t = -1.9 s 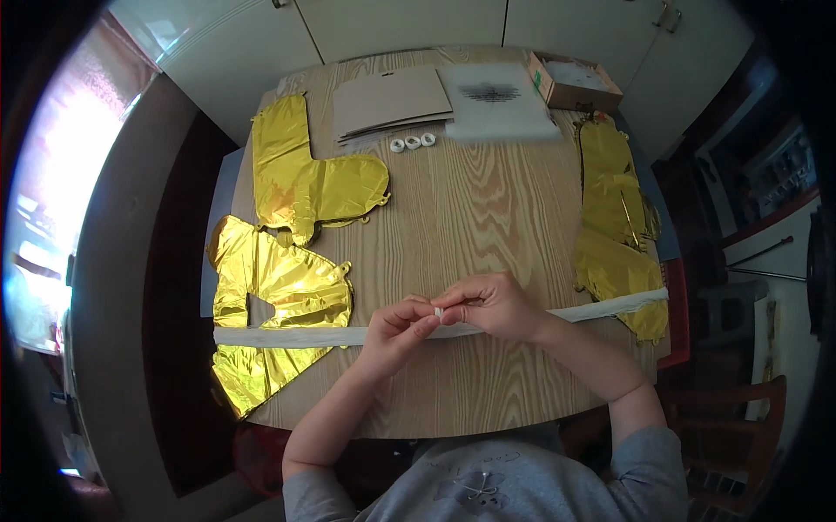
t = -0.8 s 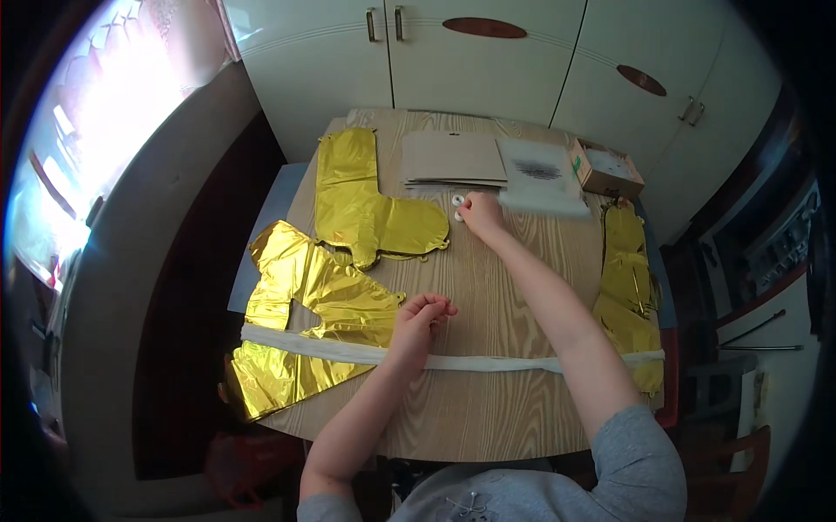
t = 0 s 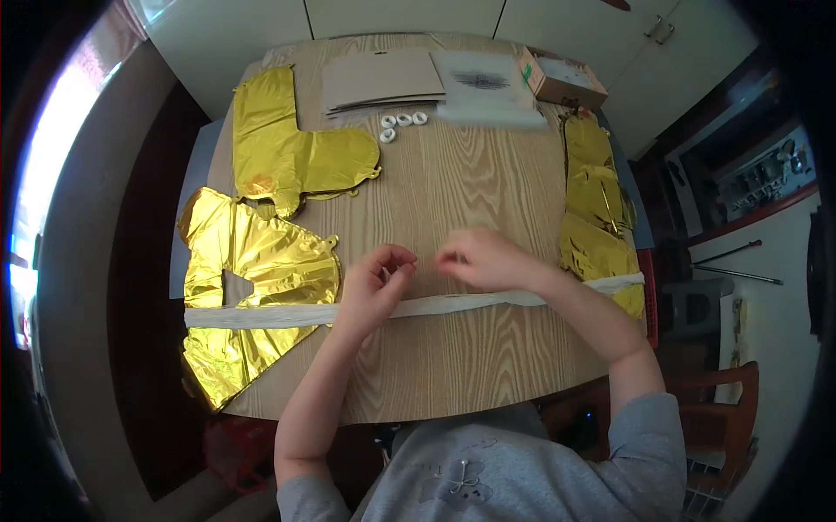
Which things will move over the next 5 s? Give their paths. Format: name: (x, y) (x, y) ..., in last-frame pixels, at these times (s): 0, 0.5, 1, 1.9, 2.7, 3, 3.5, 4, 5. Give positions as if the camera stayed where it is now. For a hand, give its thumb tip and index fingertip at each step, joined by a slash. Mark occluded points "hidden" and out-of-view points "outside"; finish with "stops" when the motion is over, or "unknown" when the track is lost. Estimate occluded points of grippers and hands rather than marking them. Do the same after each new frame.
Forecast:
white ribbon coil: hidden (451, 293) (453, 294) (430, 289) (404, 260) (427, 291) (398, 256) (428, 296) (411, 270)
left hand: (408, 270)/(411, 266) (441, 304)/(440, 291) (442, 301)/(440, 293) (404, 287)/(422, 289) (367, 274)/(385, 250) (411, 313)/(419, 310) (390, 260)/(412, 281) (413, 301)/(427, 290) (409, 283)/(427, 276)
right hand: (445, 269)/(444, 263) (465, 291)/(465, 287) (467, 282)/(471, 283) (438, 323)/(417, 314) (444, 283)/(440, 293) (448, 286)/(443, 289) (430, 309)/(433, 307) (448, 282)/(452, 282) (437, 289)/(444, 288)

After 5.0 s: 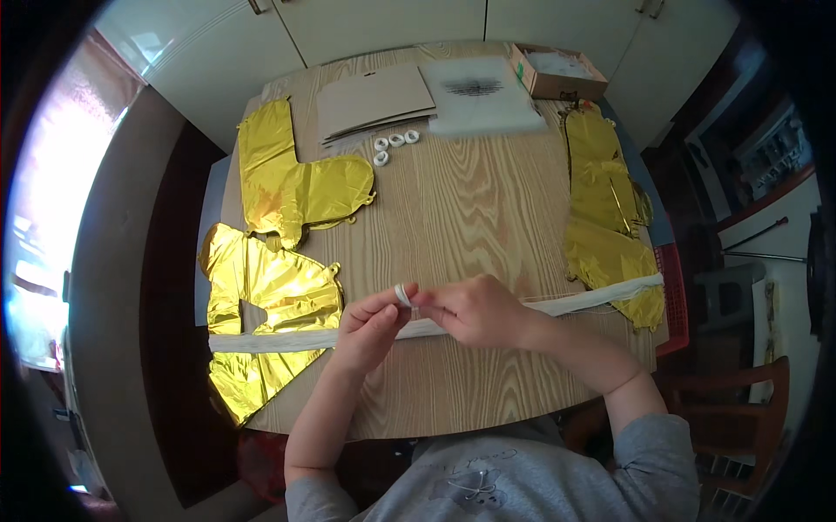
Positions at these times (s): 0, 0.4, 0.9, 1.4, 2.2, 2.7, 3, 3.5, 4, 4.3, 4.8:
white ribbon coil: (402, 296) (431, 317) (431, 316) (420, 305) (416, 295) (423, 314) (408, 291) stops
left hand: (401, 309)/(417, 301) (421, 324)/(436, 322) (421, 323)/(438, 323) (410, 318)/(427, 302) (403, 309)/(419, 298) (411, 325)/(428, 316) (405, 308)/(419, 295) (404, 307)/(419, 287) (398, 315)/(412, 281) (402, 311)/(414, 275) (412, 311)/(413, 275)
right hand: (430, 313)/(438, 311) (433, 298)/(440, 294) (444, 306)/(445, 300) (439, 307)/(442, 303) (433, 327)/(439, 320) (439, 301)/(441, 300) (427, 326)/(431, 323) (431, 319)/(426, 315) (428, 314)/(429, 309) (434, 307)/(436, 302) (433, 309)/(438, 302)

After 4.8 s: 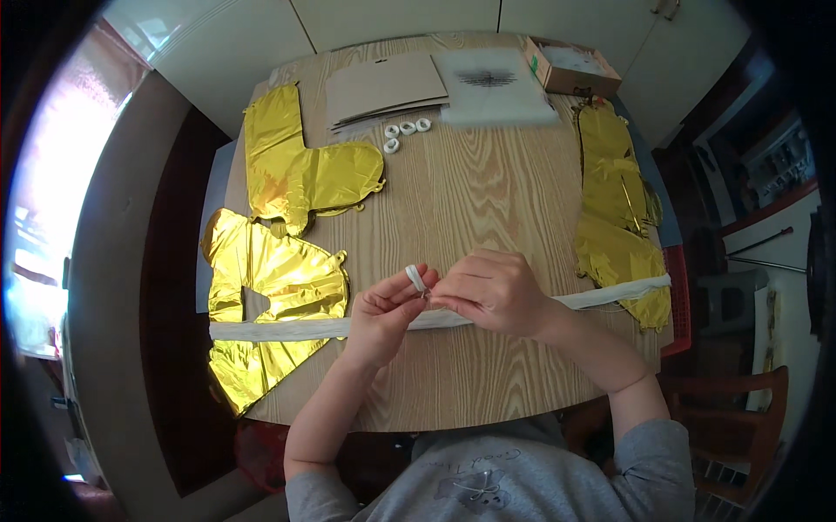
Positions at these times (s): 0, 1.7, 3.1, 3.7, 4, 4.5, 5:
white ribbon coil: (415, 278) (419, 285) (422, 270) (405, 272) (412, 277) (427, 285) (436, 307)
left hand: (420, 302)/(422, 266) (418, 301)/(429, 282) (421, 299)/(426, 259) (413, 288)/(411, 259) (417, 290)/(420, 265) (433, 302)/(438, 281) (443, 314)/(448, 302)
right hand: (442, 301)/(448, 294) (430, 286)/(422, 284) (436, 277)/(430, 275) (435, 295)/(423, 281) (438, 294)/(429, 276) (441, 297)/(441, 289) (446, 307)/(438, 301)

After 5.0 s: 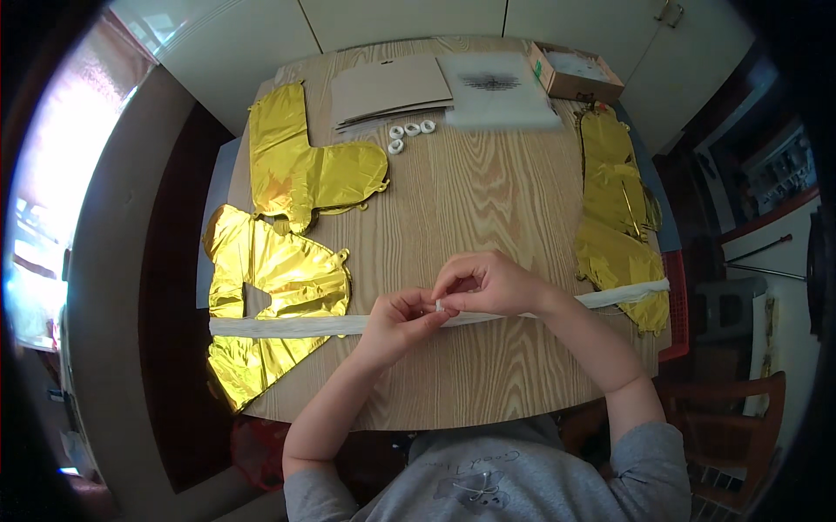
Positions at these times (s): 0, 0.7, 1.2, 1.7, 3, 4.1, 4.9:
white ribbon coil: (439, 305) (440, 315) (426, 183) hidden (411, 141) stops
left hand: (444, 314)/(450, 302) (446, 322)/(431, 295) (394, 262)/(382, 260) (415, 274)/(409, 271) (427, 311)/(430, 297) (437, 319)/(436, 310) (448, 318)/(443, 304)
right hand: (448, 306)/(440, 300) (452, 318)/(447, 307) (439, 186)/(444, 184) (414, 148)/(415, 146) (456, 312)/(458, 303) (466, 305)/(467, 301) (478, 316)/(480, 313)

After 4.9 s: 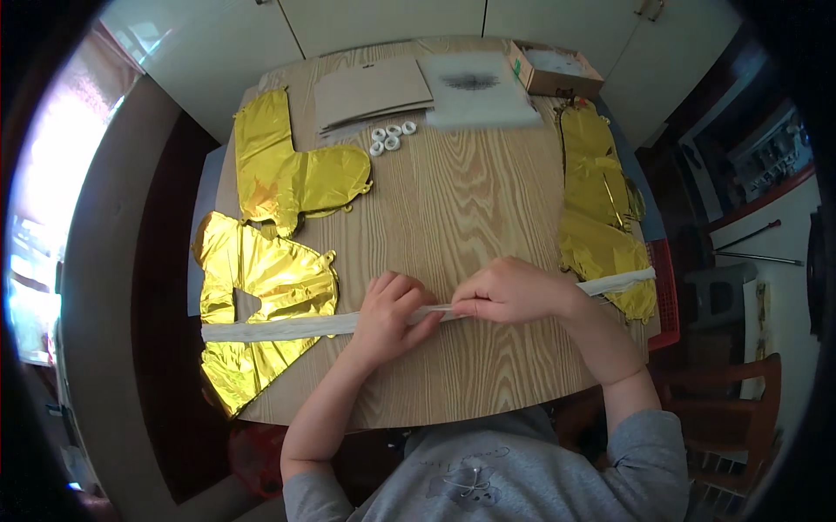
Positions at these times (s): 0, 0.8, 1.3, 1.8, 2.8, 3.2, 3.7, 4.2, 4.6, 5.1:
white ribbon coil: (440, 308) (390, 228) (431, 217) (424, 232) (377, 293) (365, 228) (415, 252) (402, 266) (416, 219) (434, 261)
left hand: (434, 313)/(429, 300) (347, 197)/(360, 211) (390, 253)/(399, 246) (395, 221)/(407, 211) (375, 294)/(392, 294) (404, 264)/(412, 256) (392, 245)/(399, 234) (396, 277)/(421, 274) (411, 235)/(428, 222) (413, 259)/(434, 253)
right hand: (463, 310)/(465, 307) (459, 255)/(450, 271) (492, 199)/(482, 208) (459, 264)/(455, 262) (450, 255)/(445, 258) (434, 265)/(434, 268) (467, 275)/(461, 277) (445, 253)/(447, 254) (436, 278)/(436, 276) (455, 247)/(457, 246)

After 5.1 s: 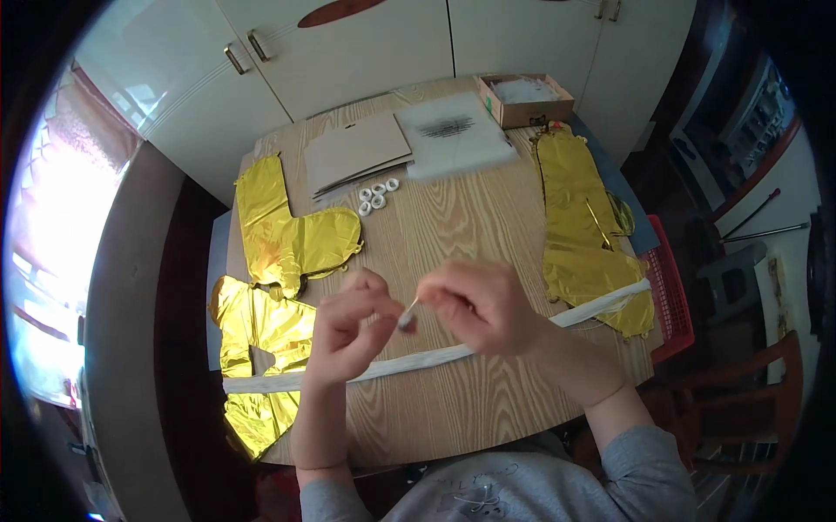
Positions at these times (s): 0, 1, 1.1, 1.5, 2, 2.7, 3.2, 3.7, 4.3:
white ribbon coil: (405, 318) (402, 316) (390, 278) (392, 268) (407, 274) (379, 272) (381, 264) (391, 268) (400, 258)
left hand: (388, 318)/(405, 312) (389, 319)/(407, 318) (385, 293)/(400, 285) (387, 286)/(397, 265) (400, 293)/(411, 267) (365, 293)/(383, 258) (353, 290)/(384, 249) (365, 301)/(393, 252) (386, 306)/(400, 245)
right hand: (420, 304)/(423, 303) (426, 287)/(426, 291) (411, 321)/(412, 325) (418, 316)/(421, 315) (416, 301)/(416, 293) (409, 290)/(401, 248) (409, 288)/(412, 264) (397, 298)/(410, 270) (418, 271)/(431, 272)

